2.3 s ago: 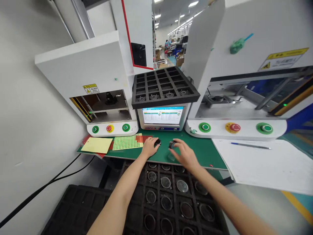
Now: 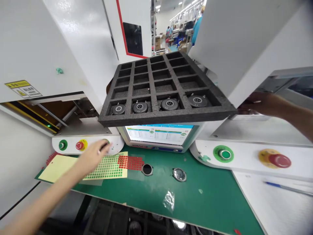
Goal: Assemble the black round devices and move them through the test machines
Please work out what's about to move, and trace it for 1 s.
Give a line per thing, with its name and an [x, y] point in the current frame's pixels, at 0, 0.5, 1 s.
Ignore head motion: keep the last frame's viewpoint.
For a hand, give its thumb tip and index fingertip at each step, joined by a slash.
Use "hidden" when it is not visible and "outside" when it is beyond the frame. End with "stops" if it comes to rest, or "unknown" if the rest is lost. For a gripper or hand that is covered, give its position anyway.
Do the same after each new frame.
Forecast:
black round device: [147, 170] [147, 170] [117, 149]
black round device: [104, 147] [111, 162] [119, 178]
black round device: [232, 146] [222, 190] [217, 196]
left hand: [107, 146]/[111, 141] [139, 178]/[142, 164] [120, 153]/[119, 143]
right hand: [239, 96]/[244, 99] [225, 201]/[219, 189] [175, 179]/[176, 170]

